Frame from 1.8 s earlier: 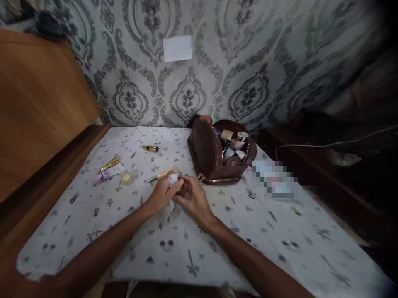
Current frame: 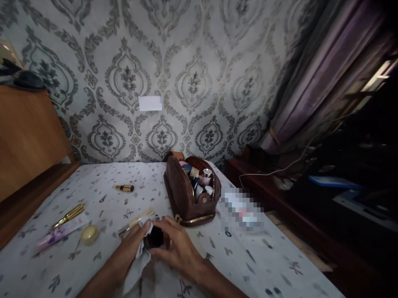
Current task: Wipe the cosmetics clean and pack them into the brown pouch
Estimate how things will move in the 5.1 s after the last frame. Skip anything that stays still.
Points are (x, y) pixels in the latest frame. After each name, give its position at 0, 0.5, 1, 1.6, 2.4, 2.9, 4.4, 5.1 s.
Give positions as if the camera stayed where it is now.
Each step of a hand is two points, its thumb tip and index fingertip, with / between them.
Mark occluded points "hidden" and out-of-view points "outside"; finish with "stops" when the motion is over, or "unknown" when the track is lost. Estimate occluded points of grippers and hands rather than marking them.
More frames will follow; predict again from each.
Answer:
white wipe: (139, 258) (171, 191) (175, 184) (176, 187) (175, 189) (170, 200) hidden hidden
small jar with black lid: (154, 238) (195, 182) (185, 154) (179, 161) hidden hidden hidden hidden
left hand: (153, 220)/(156, 223) (168, 196)/(183, 181) (162, 193)/(185, 180) (162, 196)/(186, 177) (160, 196)/(186, 178) (154, 209)/(177, 184) (66, 216)/(65, 218) (74, 217)/(69, 217)
right hand: (144, 254)/(146, 226) (193, 189)/(196, 174) (184, 158)/(184, 153) (180, 167)/(177, 163) (183, 169)/(179, 166) (186, 153)/(192, 159) (135, 243)/(143, 260) (137, 249)/(144, 264)

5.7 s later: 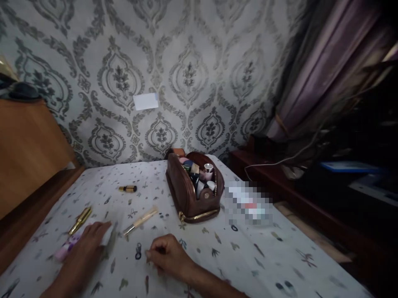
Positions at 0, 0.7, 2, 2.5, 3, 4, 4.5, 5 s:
white wipe: (107, 235) (154, 227) (153, 232) (150, 248) (146, 252) (143, 253) (148, 234) (148, 242)
small jar with yellow lid: hidden hidden hidden (160, 226) (157, 228) (154, 233) (156, 228) (158, 222)
left hand: (96, 243)/(111, 225) (154, 233)/(155, 226) (155, 230)/(163, 216) (150, 225)/(155, 210) (146, 218)/(157, 213) (148, 218)/(155, 219) (162, 235)/(157, 216) (156, 228)/(159, 228)
right hand: (141, 254)/(150, 264) (153, 250)/(157, 241) (151, 244)/(151, 237) (153, 232)/(158, 221) (151, 240)/(154, 221) (149, 244)/(149, 224) (158, 228)/(159, 224) (157, 228)/(162, 220)

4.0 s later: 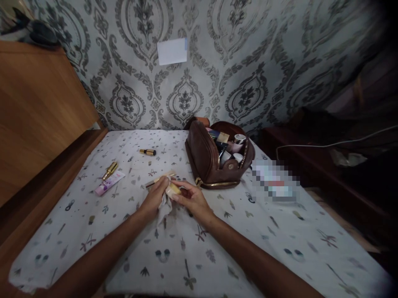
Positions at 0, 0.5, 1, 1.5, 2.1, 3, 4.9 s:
white wipe: (165, 203) (169, 190) (169, 196) (174, 202) hidden hidden (189, 173)
small jar with yellow lid: (173, 190) (176, 187) (178, 182) (186, 180) (239, 134) (208, 121) (214, 121)
left hand: (171, 177)/(175, 180) (182, 192)/(177, 178) (178, 186)/(178, 187) (182, 187)/(178, 192) (210, 154)/(224, 145) (193, 159)/(213, 141) (181, 178)/(195, 165)
right hand: (172, 196)/(171, 182) (180, 185)/(180, 184) (180, 186)/(183, 180) (189, 185)/(188, 175) (242, 134)/(238, 126) (209, 122)/(207, 119) (225, 125)/(219, 127)

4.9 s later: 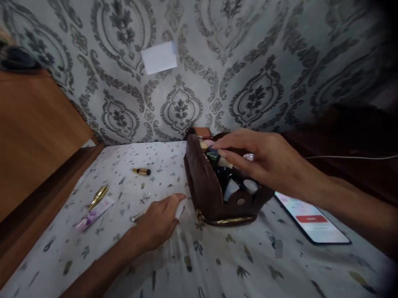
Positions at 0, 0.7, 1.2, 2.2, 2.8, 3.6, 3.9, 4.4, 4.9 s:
white wipe: (180, 209) (95, 206) (113, 184) (137, 237) (157, 245) (144, 240) (153, 237) (145, 239) (155, 242)
dark and gold dropper bottle: (142, 171) (142, 171) (142, 171) (157, 204) (164, 226) (162, 233) (169, 227) (162, 233) (171, 234)
left hand: (170, 216)/(187, 199) (98, 205)/(104, 197) (117, 181)/(120, 177) (151, 211)/(157, 191) (167, 239)/(162, 212) (147, 216)/(153, 200) (164, 236)/(163, 207) (147, 218)/(154, 212) (163, 238)/(167, 214)
right hand: (220, 152)/(211, 154) (152, 258)/(147, 258) (148, 249)/(149, 248) (162, 247)/(159, 222) (164, 257)/(164, 255) (160, 258)/(164, 246) (166, 252)/(168, 247) (157, 258)/(164, 244) (164, 254)/(167, 256)

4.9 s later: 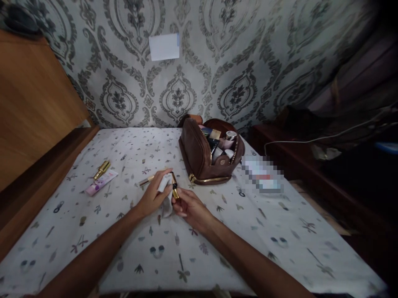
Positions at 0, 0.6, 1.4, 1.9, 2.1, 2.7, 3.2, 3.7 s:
white wipe: (165, 189) (162, 185) (160, 187) (156, 184) (157, 184) (168, 192) (166, 194) (176, 193)
dark and gold dropper bottle: (175, 187) (174, 189) (174, 189) (172, 190) (171, 190) (185, 183) (187, 182) (203, 178)
left hand: (172, 185)/(173, 171) (167, 180)/(170, 172) (167, 178)/(173, 178) (166, 178)/(172, 187) (165, 177)/(169, 181) (173, 185)/(180, 184) (172, 186)/(180, 189) (182, 187)/(181, 181)
right hand: (176, 189)/(175, 196) (176, 190)/(175, 189) (177, 186)/(175, 193) (175, 187)/(171, 194) (171, 191)/(171, 196) (176, 187)/(181, 180) (181, 185)/(182, 181) (201, 180)/(195, 179)

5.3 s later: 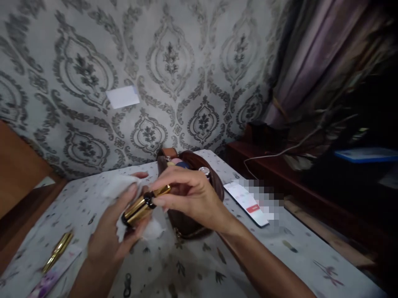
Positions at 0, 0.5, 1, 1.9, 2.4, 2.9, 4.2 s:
white wipe: hidden (130, 197) (149, 189) (154, 201) (154, 201) (155, 200) (113, 244)
dark and gold dropper bottle: (145, 204) (147, 216) (174, 168) (169, 163) hidden hidden hidden
right hand: (150, 202)/(147, 192) (152, 203)/(149, 191) (178, 161)/(184, 159) (170, 160)/(168, 160) (171, 169)/(166, 170) (171, 170)/(168, 172) (153, 260)/(151, 274)

